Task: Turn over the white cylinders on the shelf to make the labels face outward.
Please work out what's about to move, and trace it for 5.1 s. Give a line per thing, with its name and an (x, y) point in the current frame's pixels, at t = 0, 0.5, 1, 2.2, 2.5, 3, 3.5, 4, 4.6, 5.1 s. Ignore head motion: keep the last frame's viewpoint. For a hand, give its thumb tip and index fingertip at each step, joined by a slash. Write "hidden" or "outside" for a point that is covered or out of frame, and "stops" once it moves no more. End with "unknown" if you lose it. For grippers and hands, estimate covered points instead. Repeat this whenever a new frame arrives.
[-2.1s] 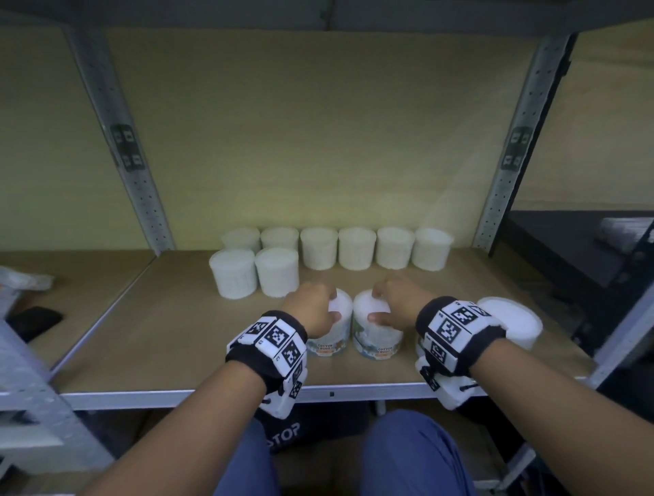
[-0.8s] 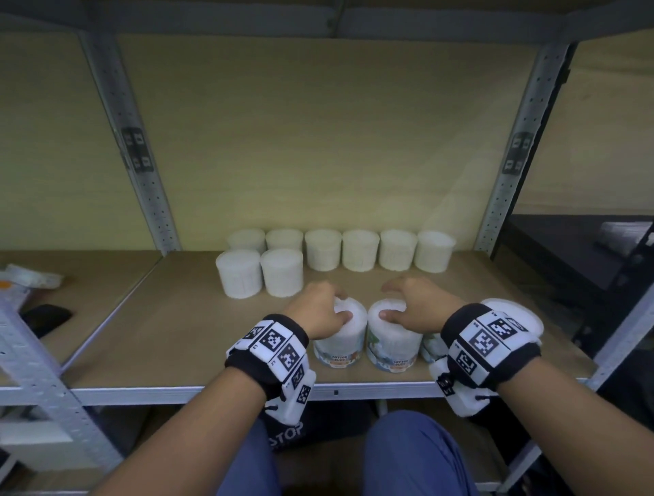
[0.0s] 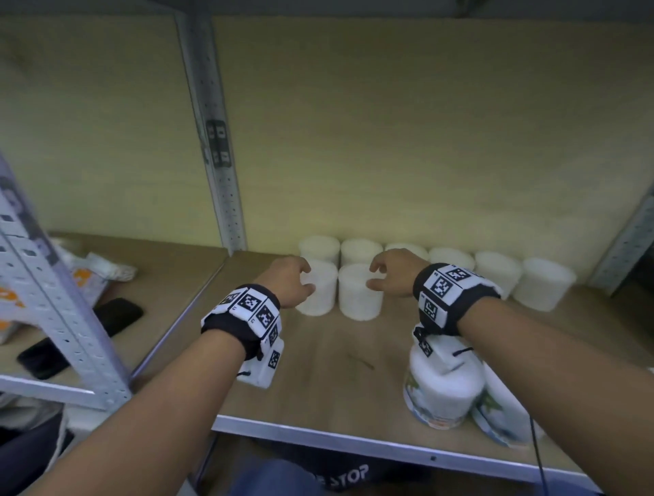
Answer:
left hand: (314, 284)/(307, 267) (325, 274)/(317, 261) (324, 276)/(318, 264) (325, 277)/(317, 266) (325, 277)/(317, 266) (324, 276)/(317, 265) (324, 276)/(317, 265) (325, 276)/(317, 265) (319, 278)/(318, 264) (327, 272)/(310, 261)
right hand: (366, 282)/(372, 268) (353, 280)/(367, 266) (362, 283)/(361, 264) (344, 280)/(358, 263) (351, 284)/(359, 263) (352, 281)/(363, 265) (362, 286)/(355, 267) (355, 285)/(361, 266) (352, 286)/(360, 268) (355, 292)/(362, 274)

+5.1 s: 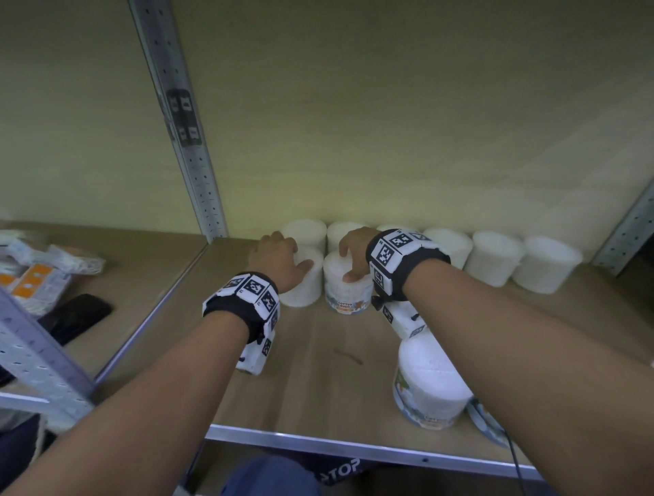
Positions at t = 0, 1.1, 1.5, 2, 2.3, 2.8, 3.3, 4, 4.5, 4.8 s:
white cylindrical tub with label: (302, 278) (302, 278) (303, 279) (303, 279) (304, 280) (302, 278) (301, 278) (294, 296) (283, 334) (288, 343)
white cylindrical tub with label: (347, 283) (348, 283) (347, 282) (347, 283) (347, 283) (347, 283) (346, 283) (347, 323) (348, 367) (356, 378)
left hand: (310, 259)/(293, 248) (309, 262)/(298, 247) (310, 252)/(297, 240) (298, 266)/(302, 247) (309, 259)/(291, 249) (297, 264)/(307, 242) (308, 262)/(299, 246) (300, 284)/(299, 264) (292, 335)/(292, 309) (300, 347)/(300, 322)

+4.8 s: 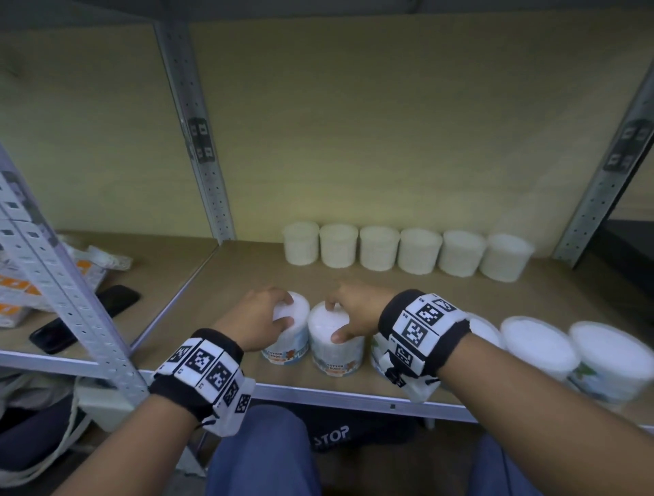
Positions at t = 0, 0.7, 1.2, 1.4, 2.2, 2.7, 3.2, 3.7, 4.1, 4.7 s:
white cylindrical tub with label: (287, 329) (248, 314) stops
white cylindrical tub with label: (336, 340) (347, 347) (347, 347) (347, 347) hidden hidden hidden hidden hidden hidden
left hand: (292, 315)/(293, 298) (334, 282)/(332, 265) (450, 243)/(444, 228) (476, 238)/(468, 224) (484, 243)/(468, 234) stops
right hand: (333, 340)/(331, 308) (372, 288)/(375, 273) (486, 249)/(490, 244) (509, 244)/(515, 240) (507, 245)/(518, 239) (514, 243)/(514, 236) (521, 249)/(507, 236) (507, 245)/(517, 240) (511, 238)/(513, 232) (517, 246)/(508, 235)

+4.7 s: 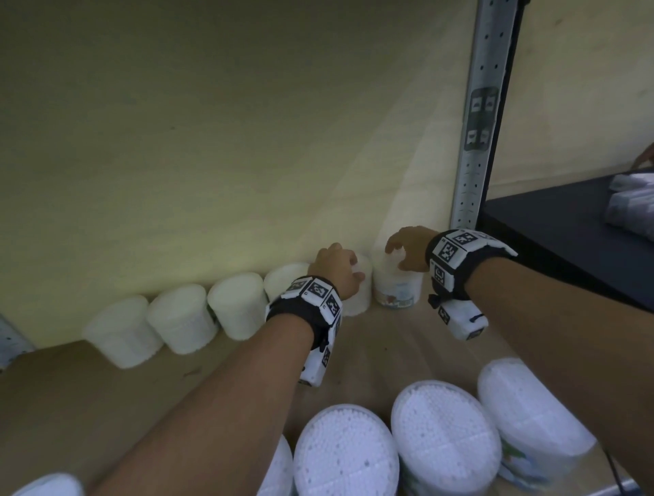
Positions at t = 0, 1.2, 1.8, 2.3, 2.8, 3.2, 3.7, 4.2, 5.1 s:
left hand: (363, 272)/(352, 261) (362, 272)/(352, 263) (362, 271)/(352, 262) (359, 274)/(354, 261) (358, 262)/(341, 254) (359, 273)/(344, 255) (362, 266)/(341, 256) (350, 260)/(349, 248) (352, 276)/(351, 257)
right hand: (402, 261)/(391, 247) (397, 267)/(391, 248) (390, 269)/(389, 248) (391, 270)/(391, 249) (392, 268)/(391, 250) (391, 271)/(391, 252) (393, 267)/(392, 251) (389, 267)/(391, 249) (393, 276)/(397, 258)

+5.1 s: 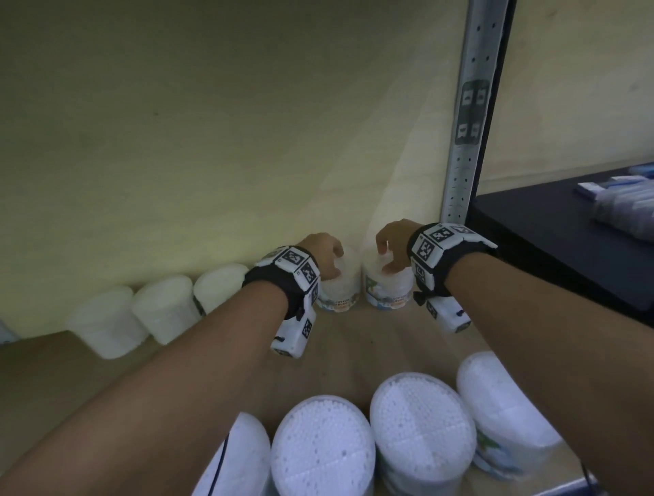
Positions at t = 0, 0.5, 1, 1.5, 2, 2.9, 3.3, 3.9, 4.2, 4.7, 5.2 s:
white cylindrical tub with label: (338, 281) (354, 325) (376, 353) (379, 357) (360, 369) stops
white cylindrical tub with label: (387, 280) (417, 322) (446, 343) (452, 345) (428, 339) hidden hidden hidden hidden hidden hidden
white cylindrical tub with label: (219, 286) (219, 286) (219, 286) (219, 286) (220, 292) (223, 301) stops
white cylindrical tub with label: (269, 275) (269, 275) (269, 275) (269, 275) (269, 275) (267, 292) (267, 292) (270, 294) stops
left hand: (340, 269)/(339, 250) (359, 314)/(357, 286) (379, 358)/(378, 323) (384, 358)/(383, 324) (272, 311)/(270, 284) (222, 291)/(221, 274) stops
right hand: (381, 269)/(386, 251) (410, 314)/(419, 291) (440, 350)/(436, 314) (439, 348)/(434, 312) (352, 293)/(354, 275) (267, 279)/(285, 264) (273, 281)/(277, 262) (264, 282)/(288, 265) (276, 280)/(279, 260) (265, 283)/(285, 266) (281, 272)/(270, 261)

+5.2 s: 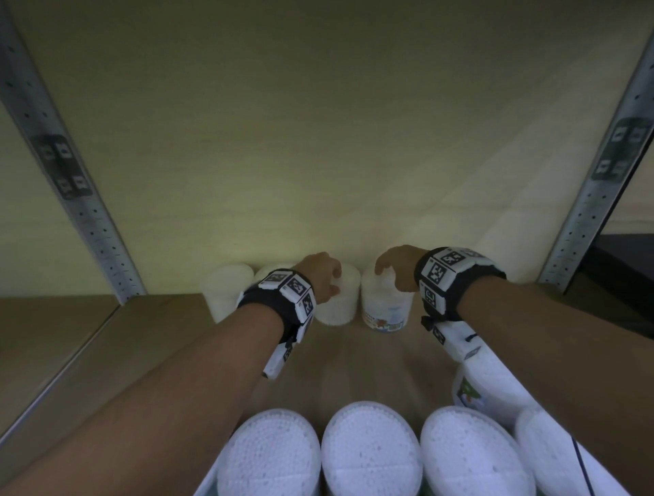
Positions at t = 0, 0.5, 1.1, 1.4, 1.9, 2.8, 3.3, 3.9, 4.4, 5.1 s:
white cylindrical tub with label: (337, 296) (338, 295) (336, 296) (336, 296) (336, 300) (338, 301) (338, 299) (339, 298) (339, 297) (347, 358)
white cylindrical tub with label: (386, 301) (386, 300) (386, 298) (386, 299) (387, 300) (387, 299) (387, 299) (388, 299) (387, 299) (406, 352)
left hand: (338, 287)/(336, 272) (339, 287)/(336, 273) (339, 287)/(336, 273) (338, 287)/(337, 272) (329, 277)/(343, 269) (353, 286)/(338, 270) (329, 286)/(350, 273) (345, 283)/(339, 265) (339, 285)/(344, 265) (349, 345)/(352, 314)
right hand: (395, 277)/(379, 265) (375, 286)/(385, 268) (380, 286)/(382, 262) (384, 290)/(380, 264) (382, 290)/(380, 265) (384, 286)/(385, 265) (382, 288)/(385, 267) (389, 287)/(387, 265) (390, 286)/(386, 265) (405, 357)/(392, 309)

